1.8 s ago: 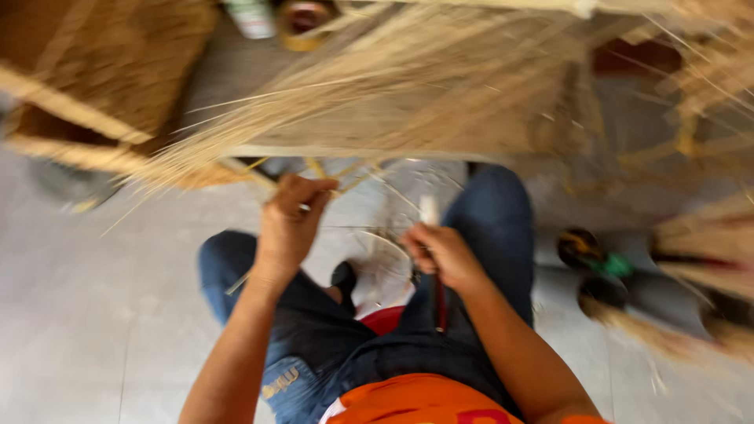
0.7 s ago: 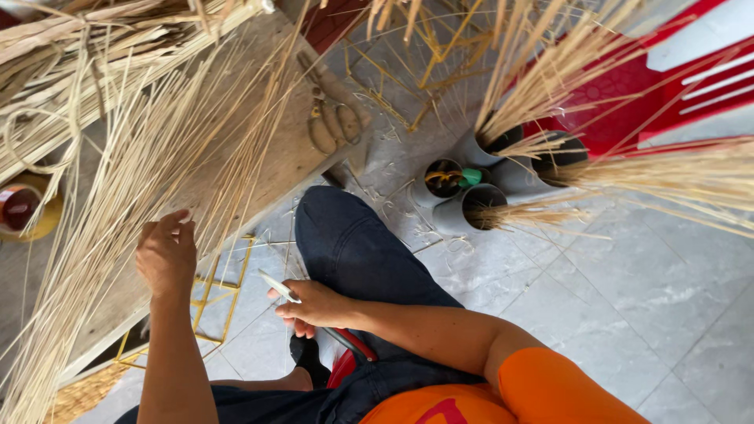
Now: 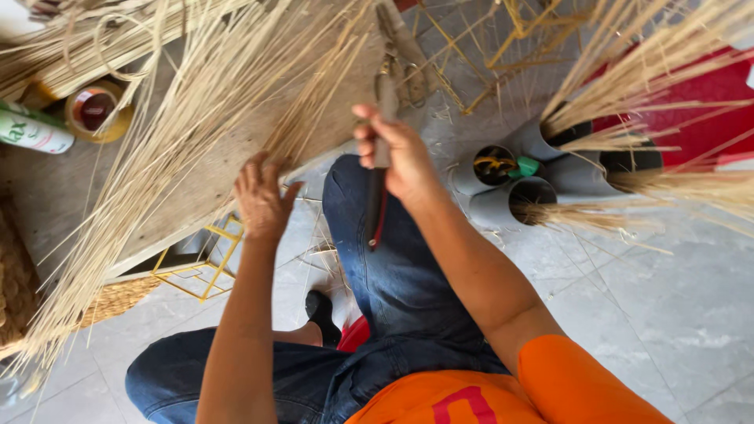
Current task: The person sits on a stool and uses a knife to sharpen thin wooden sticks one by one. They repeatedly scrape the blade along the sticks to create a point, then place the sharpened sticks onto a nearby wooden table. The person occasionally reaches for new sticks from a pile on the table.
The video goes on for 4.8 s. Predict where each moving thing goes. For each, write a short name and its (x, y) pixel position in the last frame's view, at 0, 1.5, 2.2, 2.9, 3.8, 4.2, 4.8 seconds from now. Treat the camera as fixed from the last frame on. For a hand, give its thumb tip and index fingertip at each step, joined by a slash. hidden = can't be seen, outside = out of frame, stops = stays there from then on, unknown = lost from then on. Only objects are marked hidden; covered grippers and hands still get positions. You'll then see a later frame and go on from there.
knife with red and black handle: (381, 165) (330, 75) (315, 86) stops
metal scissors: (401, 65) (401, 65) (401, 65) (445, 168) (373, 155) (363, 157) (370, 150)
left hand: (310, 170)/(288, 137) (285, 146)/(266, 132) (429, 275)/(430, 234) (370, 234)/(361, 243) (216, 293)/(208, 284) (231, 316)/(232, 308) (227, 288)/(226, 282)
right hand: (366, 105)/(344, 97) (281, 9)/(283, 8) (390, 79)/(389, 27) (430, 181)/(435, 137) (364, 167)/(367, 120) (369, 176)/(367, 138) (363, 170)/(377, 127)

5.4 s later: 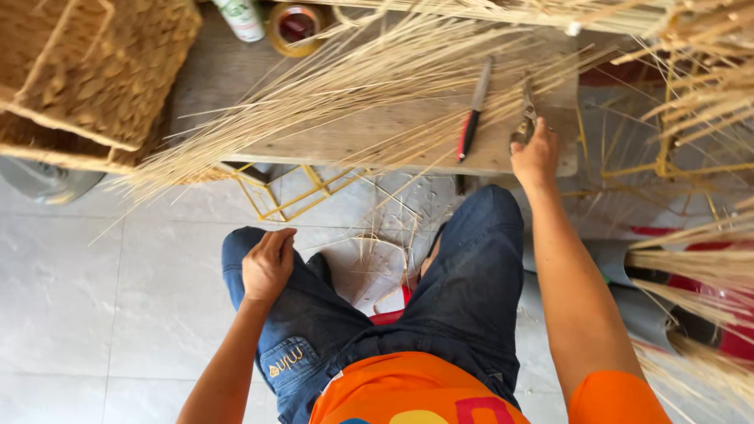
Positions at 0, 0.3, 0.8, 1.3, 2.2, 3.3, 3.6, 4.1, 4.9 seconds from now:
metal scissors: (527, 118) (528, 116) (537, 140) (537, 140) (537, 140) (537, 140) (537, 140) hidden hidden
left hand: (299, 217)/(301, 210) (297, 217)/(297, 211) (313, 226)/(320, 219) (443, 147)/(458, 142) (432, 249)/(446, 240) outside outside outside outside
right hand: (502, 126)/(543, 84) (495, 134)/(510, 105) (447, 213)/(443, 199) (438, 229)/(439, 229) (565, 320)/(562, 309) outside outside outside outside

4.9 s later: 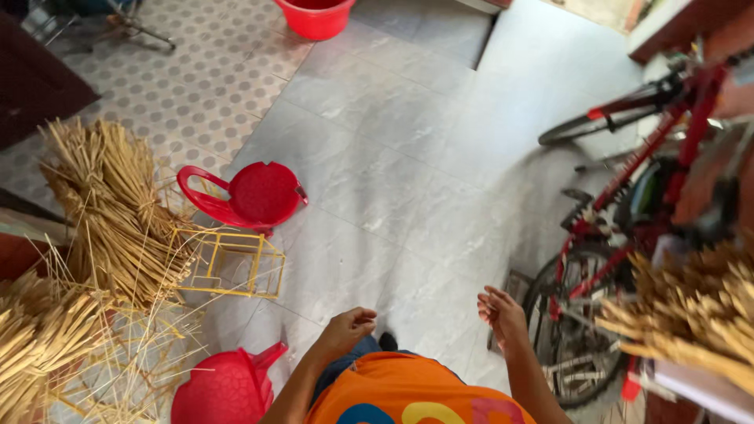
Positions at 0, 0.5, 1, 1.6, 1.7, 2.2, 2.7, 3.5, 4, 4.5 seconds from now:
left hand: (374, 324)/(375, 315) (345, 203)/(346, 201) (369, 85)/(370, 85) (318, 60)/(319, 67) (313, 34)/(314, 40) outside outside outside unknown
right hand: (488, 287)/(482, 280) (430, 160)/(423, 157) (460, 126)/(455, 126) (429, 7)/(424, 9) (432, 8)/(427, 11) (459, 1)/(455, 5) outside outside/(457, 0) outside outside

